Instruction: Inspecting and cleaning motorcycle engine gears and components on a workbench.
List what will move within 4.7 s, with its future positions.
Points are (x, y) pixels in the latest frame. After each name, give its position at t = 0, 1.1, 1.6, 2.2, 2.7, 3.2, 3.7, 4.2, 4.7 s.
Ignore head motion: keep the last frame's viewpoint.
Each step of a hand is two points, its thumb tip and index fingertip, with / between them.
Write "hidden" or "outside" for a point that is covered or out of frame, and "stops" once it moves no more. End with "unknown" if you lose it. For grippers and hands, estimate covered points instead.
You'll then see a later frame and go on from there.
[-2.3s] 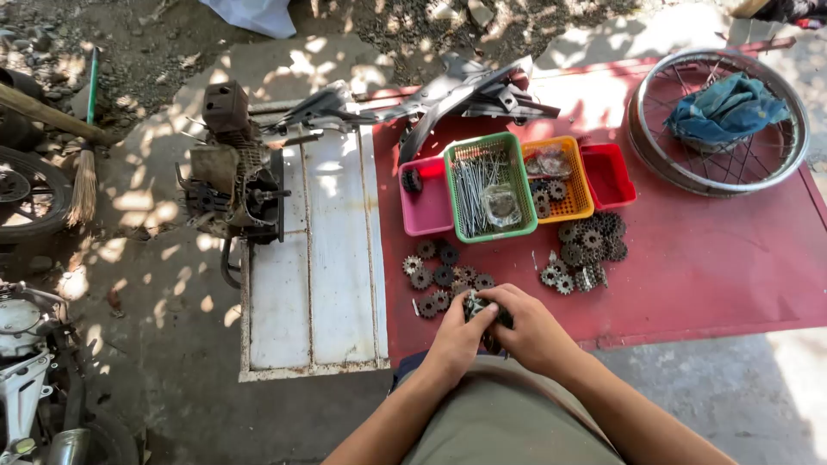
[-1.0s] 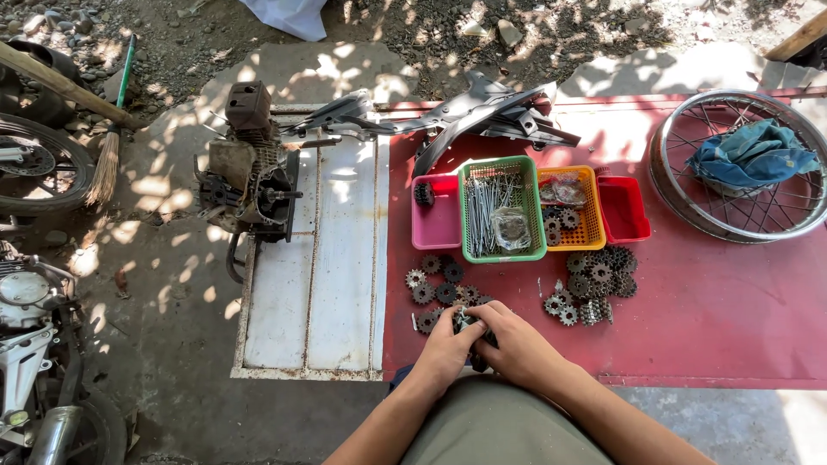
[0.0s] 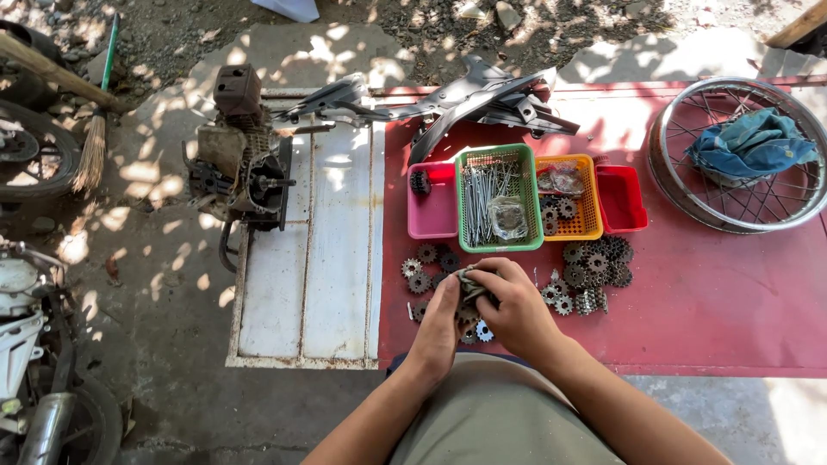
olive green cleaning rag: (474, 287) (489, 286) (477, 318) (500, 291) (508, 289) (536, 285) (498, 341) (505, 318) (461, 306)
gray metal sprocket: (463, 287) (477, 281) (473, 291) (479, 294) (479, 312) (478, 322) (484, 327) (488, 343) (456, 287)
left hand: (451, 276)/(473, 272) (463, 267)/(475, 258) (454, 271)/(469, 263) (487, 316)/(487, 275) (485, 316)/(483, 301) (486, 324)/(485, 311) (495, 334)/(484, 310) (486, 338)/(486, 346) (427, 281)/(457, 270)
right hand: (482, 298)/(468, 275) (491, 296)/(481, 272) (478, 327)/(461, 308) (501, 300)/(488, 277) (509, 298)/(498, 274) (533, 295)/(526, 272) (499, 356)/(491, 346) (515, 332)/(497, 310) (479, 321)/(454, 301)

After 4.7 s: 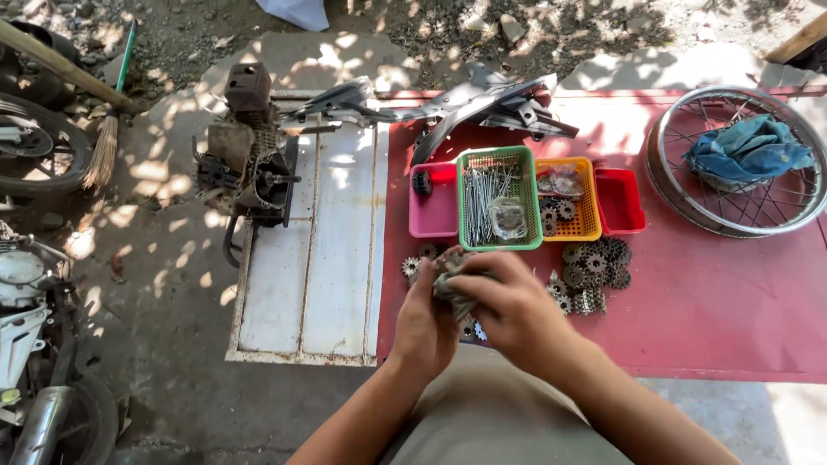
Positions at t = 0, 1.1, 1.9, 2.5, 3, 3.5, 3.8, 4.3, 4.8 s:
olive green cleaning rag: (455, 287) (486, 309) (436, 217) (429, 229) (445, 298) (456, 291) (447, 300) (474, 291) (466, 274)
gray metal sprocket: (450, 269) (484, 271) (421, 194) (417, 196) (426, 182) stops
black metal sprocket: (446, 261) (446, 261) (446, 261) (446, 261) (446, 261) (443, 277) (436, 284) (441, 301) (461, 264)
left hand: (423, 264)/(451, 253) (438, 291)/(474, 281) (426, 219)/(427, 214) (422, 225)/(423, 223) (442, 297)/(443, 297) (440, 287)/(437, 278) (436, 277)/(435, 280) (428, 286)/(450, 282) (436, 244)/(471, 236)
right hand: (472, 301)/(448, 280) (492, 323)/(469, 299) (434, 215)/(435, 213) (433, 218)/(428, 208) (444, 291)/(439, 285) (449, 288)/(456, 294) (445, 301)/(449, 298) (473, 294)/(463, 282) (480, 295)/(456, 272)

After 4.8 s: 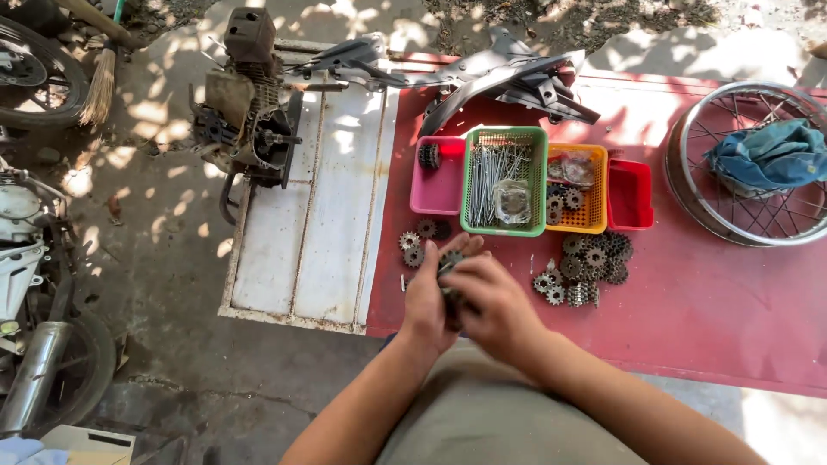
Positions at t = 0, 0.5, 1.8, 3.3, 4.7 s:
olive green cleaning rag: (452, 282) (461, 264) (485, 290) (505, 295) (506, 319)
black metal sprocket: (448, 269) (451, 278) (463, 293) (456, 299) (471, 318)
left hand: (424, 244)/(464, 237) (408, 251)/(461, 232) (439, 287)/(446, 220) (465, 304)/(469, 283) (469, 317)/(474, 304)
right hand: (465, 305)/(442, 279) (478, 266)/(456, 248) (494, 301)/(473, 278) (500, 278)/(485, 269) (500, 312)/(475, 294)

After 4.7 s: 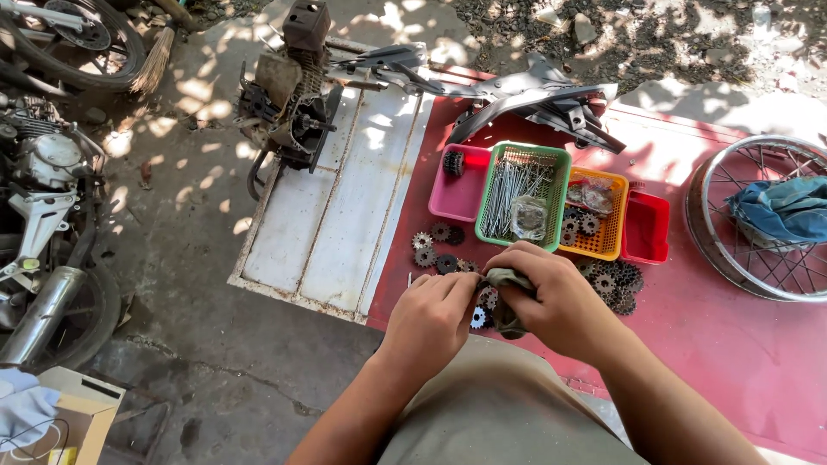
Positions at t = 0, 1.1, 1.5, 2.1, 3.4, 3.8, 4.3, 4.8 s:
olive green cleaning rag: (509, 297) (502, 304) (492, 291) (500, 295) (534, 324) (561, 325) (586, 330) (594, 338)
black metal sprocket: (477, 287) (462, 285) (465, 272) (479, 278) (511, 311) (527, 308) (558, 315) (565, 321)
left hand: (475, 290)/(481, 279) (475, 293)/(481, 273) (466, 280)/(473, 256) (477, 278)/(488, 259) (508, 326)/(516, 308) (528, 319)/(536, 300) (559, 325)/(565, 310) (566, 335)/(571, 322)
right hand: (504, 289)/(483, 270) (500, 286)/(480, 270) (491, 282)/(480, 265) (503, 290)/(495, 267) (532, 314)/(521, 303) (555, 311)/(540, 299) (581, 321)/(565, 307) (594, 335)/(571, 316)

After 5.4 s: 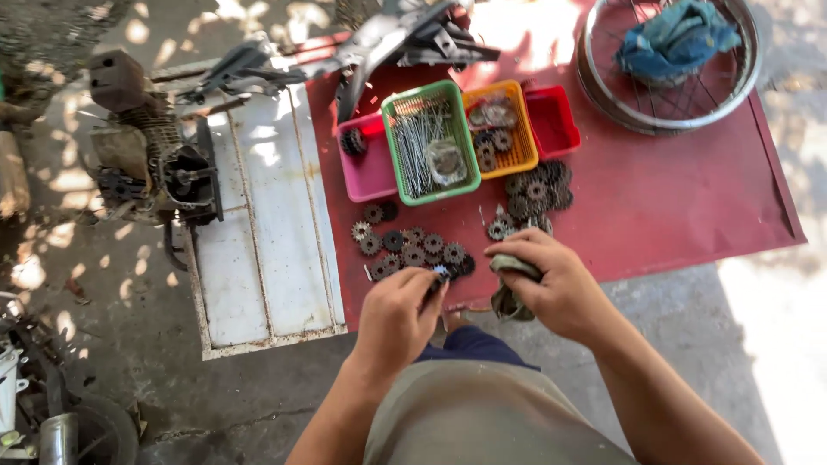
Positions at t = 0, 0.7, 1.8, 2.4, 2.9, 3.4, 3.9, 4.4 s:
olive green cleaning rag: (513, 284) (492, 295) (441, 291) (420, 282) (490, 268) (473, 290) (439, 330) (446, 303)
black metal sprocket: (435, 285) (359, 264) (357, 249) (389, 291) (432, 272) (448, 316) (405, 345) (400, 344)
left hand: (443, 288)/(442, 282) (372, 260)/(372, 255) (364, 254)/(366, 244) (404, 283)/(406, 285) (439, 280)/(441, 267) (461, 320)/(458, 315) (418, 343)/(413, 344) (410, 349)/(407, 339)
right hand: (504, 279)/(488, 256) (485, 283)/(479, 257) (431, 287)/(443, 259) (403, 283)/(417, 246) (483, 265)/(476, 230) (481, 286)/(462, 271) (450, 329)/(421, 309) (449, 302)/(433, 285)

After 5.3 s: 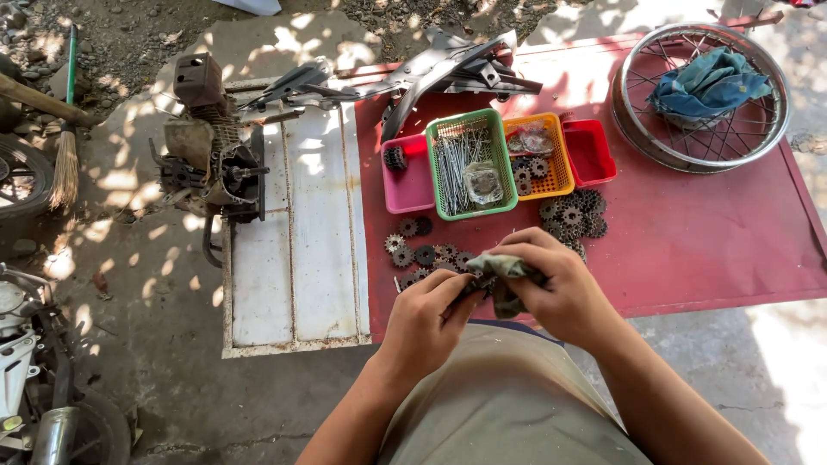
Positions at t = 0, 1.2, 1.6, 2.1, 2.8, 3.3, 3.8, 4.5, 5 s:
olive green cleaning rag: (504, 278) (486, 229) (511, 212) (461, 241) (501, 217) (432, 245) (449, 276) (425, 252) (425, 246)
black metal sprocket: (470, 289) (466, 237) (466, 223) (444, 236) (446, 244) (410, 228) (412, 212) (413, 202) (396, 174)
left hand: (478, 295)/(478, 283) (470, 244)/(472, 226) (446, 216)/(462, 216) (447, 231)/(466, 229) (419, 230)/(432, 227) (387, 212)/(435, 190) (381, 241)/(410, 231) (417, 188)/(415, 197) (408, 178)/(402, 181)
right hand: (509, 278)/(489, 260) (494, 228)/(475, 212) (516, 215)/(501, 187) (470, 258)/(445, 221) (524, 211)/(507, 195) (462, 291)/(431, 245) (464, 312)/(433, 290) (418, 216)/(420, 220) (405, 197)/(404, 180)

